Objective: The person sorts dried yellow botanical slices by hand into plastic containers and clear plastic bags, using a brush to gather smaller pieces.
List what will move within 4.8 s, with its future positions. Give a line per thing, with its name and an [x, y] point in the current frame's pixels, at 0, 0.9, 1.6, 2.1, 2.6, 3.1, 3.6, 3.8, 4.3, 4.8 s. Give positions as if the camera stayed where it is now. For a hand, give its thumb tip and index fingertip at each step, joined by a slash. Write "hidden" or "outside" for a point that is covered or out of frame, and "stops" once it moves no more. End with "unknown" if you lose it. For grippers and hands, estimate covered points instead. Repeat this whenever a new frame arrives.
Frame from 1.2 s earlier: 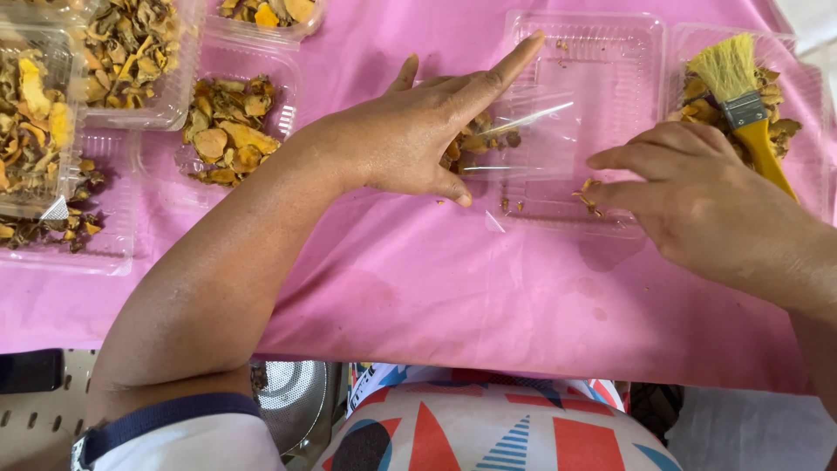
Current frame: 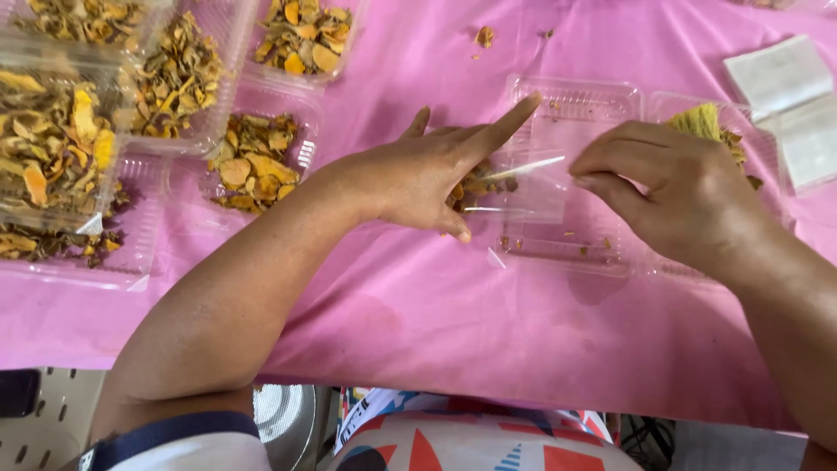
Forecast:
clear plastic bag of dried slices: [497, 187] [503, 185] [499, 188] [499, 190] [504, 148] [533, 89] [536, 89] [538, 94] [525, 80] [590, 116]
left hand: [463, 246]/[531, 99] [463, 245]/[533, 104] [465, 246]/[534, 107] [465, 236]/[539, 112] [472, 197]/[522, 43] [499, 128]/[513, 57] [494, 95]/[496, 54] [500, 104]/[501, 85] [480, 78]/[474, 81] [529, 143]/[535, 129]
right hand: [581, 174]/[576, 175] [598, 229]/[588, 243] [604, 241]/[593, 251] [574, 169]/[566, 174] [574, 96]/[536, 92] [630, 13]/[575, 1] [634, 24]/[612, 4] [624, 26]/[600, 9] [658, 65]/[646, 34] [653, 98]/[618, 84]

